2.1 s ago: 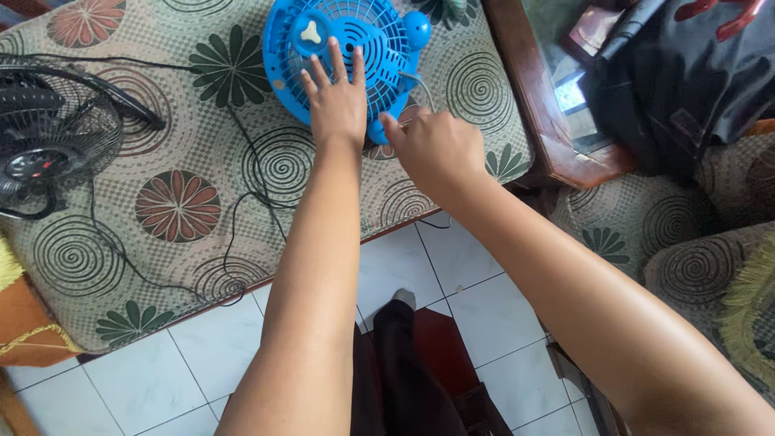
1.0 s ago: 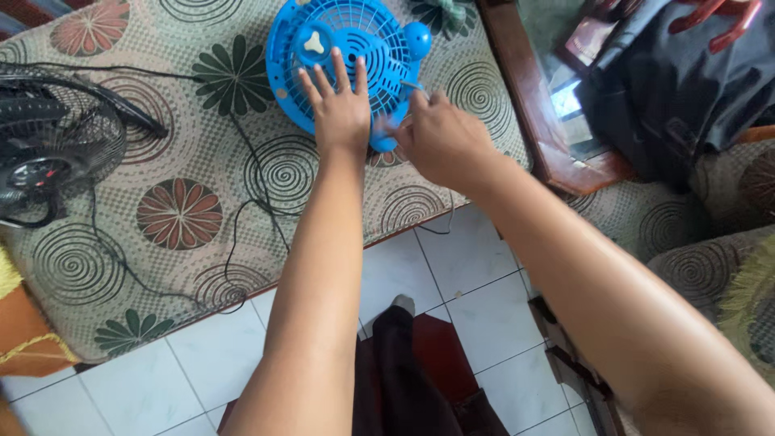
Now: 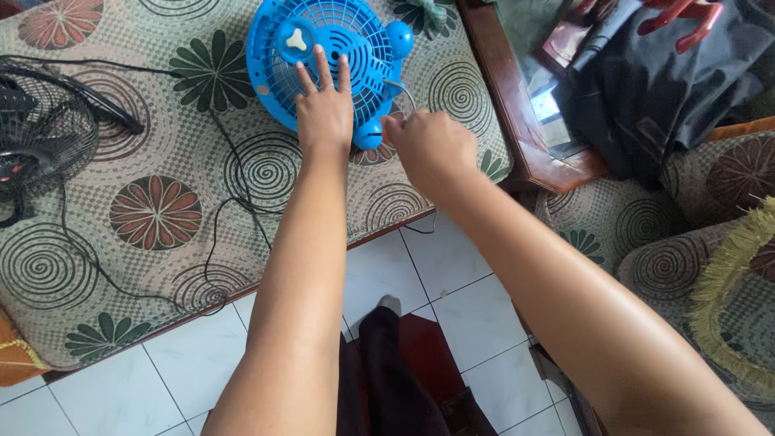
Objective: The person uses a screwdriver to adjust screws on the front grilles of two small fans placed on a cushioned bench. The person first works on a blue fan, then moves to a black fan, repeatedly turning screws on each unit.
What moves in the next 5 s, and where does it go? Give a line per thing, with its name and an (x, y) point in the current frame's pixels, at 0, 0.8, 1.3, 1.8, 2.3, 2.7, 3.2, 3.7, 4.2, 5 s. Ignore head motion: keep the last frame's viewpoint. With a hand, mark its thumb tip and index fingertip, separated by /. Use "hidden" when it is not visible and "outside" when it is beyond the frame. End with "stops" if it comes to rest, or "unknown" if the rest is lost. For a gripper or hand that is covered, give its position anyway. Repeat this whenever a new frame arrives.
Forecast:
blue cartoon fan: (325, 64) (322, 62) (337, 105) (320, 90) (345, 91) (340, 64) (344, 79) (336, 104) (372, 98) outside
orange-handled screwdriver: hidden (413, 137) (454, 169) (565, 118) (553, 135) (536, 142) (542, 125) stops
left hand: (332, 98)/(340, 54) (339, 132)/(345, 102) (350, 219)/(324, 171) (327, 155)/(290, 129) (357, 95)/(302, 50) (337, 81)/(293, 35) (344, 89)/(309, 53) (267, 119)/(265, 125) (308, 117)/(294, 114) outside
right hand: (387, 130)/(416, 137) (412, 120)/(435, 172) (411, 159)/(450, 151) (553, 143)/(576, 130) (551, 166)/(563, 152) (534, 169)/(551, 160) (332, 111)/(325, 68) (363, 92)/(393, 52) (328, 141)/(304, 88) outside

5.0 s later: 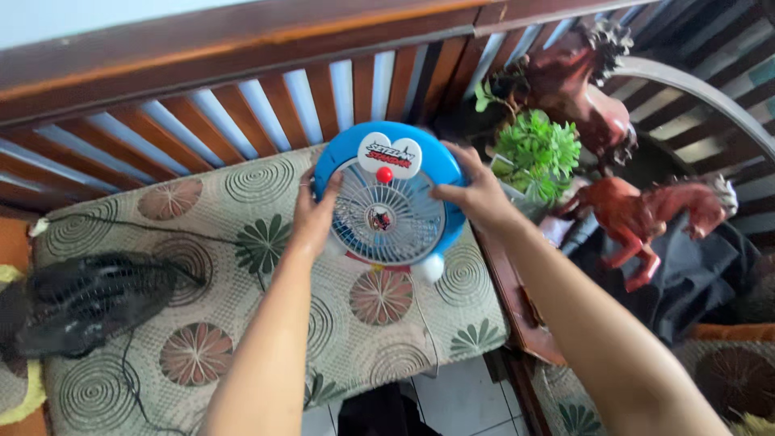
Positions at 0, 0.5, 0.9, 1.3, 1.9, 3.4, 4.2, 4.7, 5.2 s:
blue cartoon fan: (387, 196) (350, 122) (351, 113) (340, 118) (304, 107) stops
black wire fan: (94, 303) (94, 303) (94, 303) (94, 303) (94, 303) (94, 303) (105, 275) (155, 282) (236, 292)
left hand: (337, 177)/(322, 166) (310, 146)/(288, 137) (313, 140)/(290, 131) (330, 157)/(281, 137) (181, 257)/(110, 214) (36, 368)/outside (30, 288)/outside (57, 247)/(42, 257) (173, 261)/(164, 274)
right hand: (434, 196)/(439, 147) (395, 117)/(390, 72) (390, 114)/(387, 73) (380, 121)/(377, 72) (275, 203)/(264, 139) (131, 311)/(95, 255) (126, 254)/(149, 239) (158, 220)/(192, 215) (237, 239)/(250, 234)

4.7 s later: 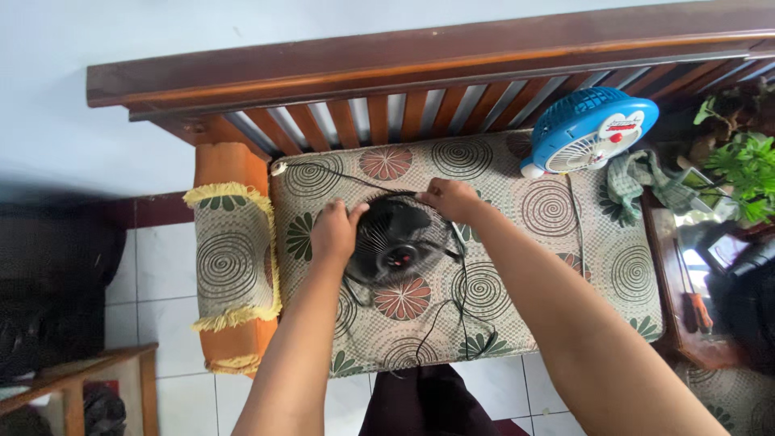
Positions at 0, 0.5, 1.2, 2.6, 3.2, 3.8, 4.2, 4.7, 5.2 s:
black wire fan: (395, 241) (422, 261) (416, 244) (416, 244) (416, 244) (412, 244) stops
orange-handled screwdriver: (696, 303) (696, 303) (696, 303) (656, 271) (543, 243) (447, 190) (429, 184) (417, 190) (422, 188)
left hand: (365, 205)/(340, 208) (393, 226)/(371, 233) (430, 241)/(409, 213) (529, 263)/(511, 238) (495, 293)/(472, 267) (438, 251)/(401, 227) (449, 266)/(407, 222) stops
right hand: (419, 197)/(433, 196) (443, 219)/(445, 215) (448, 227)/(461, 199) (646, 290)/(668, 279) (534, 257)/(544, 243) (446, 169)/(459, 160) (441, 172)/(444, 149) (428, 188)/(430, 166) (432, 188)/(434, 166)

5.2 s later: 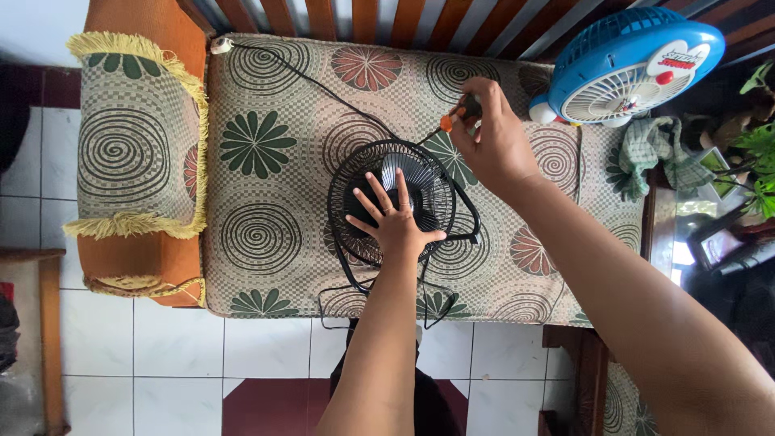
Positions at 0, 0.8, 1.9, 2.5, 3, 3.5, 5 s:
orange-handled screwdriver: (451, 120) (452, 133) (583, 169) (478, 125) (445, 130) (440, 131) (419, 122)
left hand: (446, 239)/(398, 170) (446, 242)/(399, 171) (414, 245)/(403, 204) (415, 218)/(408, 174) (419, 219)/(410, 173) (408, 215)/(410, 173) (408, 212)/(411, 173)
right hand: (454, 125)/(467, 89) (458, 132)/(472, 98) (481, 128)/(502, 110) (457, 119)/(485, 110) (458, 129)/(484, 121) (448, 131)/(476, 121) (441, 120)/(467, 107)

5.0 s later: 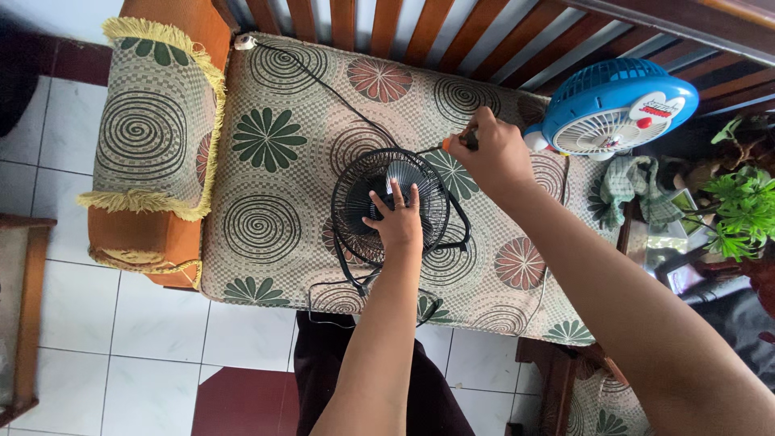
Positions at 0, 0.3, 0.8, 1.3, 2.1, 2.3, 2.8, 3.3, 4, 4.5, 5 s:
black wire fan: (391, 207) (391, 207) (390, 207) (390, 206) (390, 207) (389, 207) (389, 209) (400, 208) (395, 225) (394, 228) (384, 205)
orange-handled screwdriver: (451, 143) (449, 145) (450, 145) (452, 145) (451, 141) (457, 139) (451, 147) (448, 139) (457, 203) (481, 207) (472, 154)
left hand: (408, 220)/(414, 184) (408, 219)/(414, 183) (408, 220)/(414, 184) (406, 220)/(414, 183) (407, 220)/(414, 181) (406, 221)/(414, 183) (415, 229)/(410, 184) (402, 254)/(404, 215) (370, 215)/(332, 191) (404, 206)/(360, 147) (424, 230)/(393, 178)
right hand: (452, 139)/(476, 130) (451, 139)/(475, 128) (452, 141)/(476, 135) (452, 140)/(477, 135) (458, 122)/(484, 120) (464, 138)/(483, 118) (452, 143)/(457, 139) (454, 141)/(447, 131) (458, 207)/(473, 211) (482, 210)/(488, 200) (479, 150)/(491, 151)

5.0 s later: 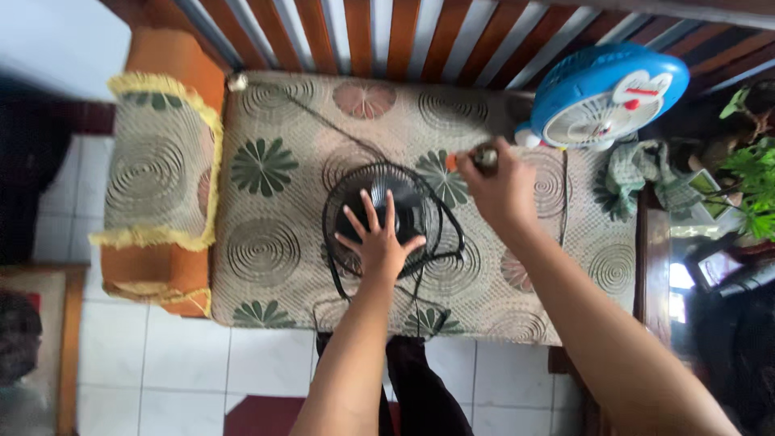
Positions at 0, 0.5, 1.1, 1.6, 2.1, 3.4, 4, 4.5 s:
orange-handled screwdriver: (457, 161) (440, 157) (429, 157) (424, 156) (424, 155) (421, 153) stops
right hand: (462, 157)/(476, 156) (443, 154)/(459, 153) (433, 151)/(449, 145) (427, 149)/(446, 144) (427, 150)/(446, 143) (424, 146)/(443, 141) (423, 146)/(442, 138) (425, 143)/(446, 132)

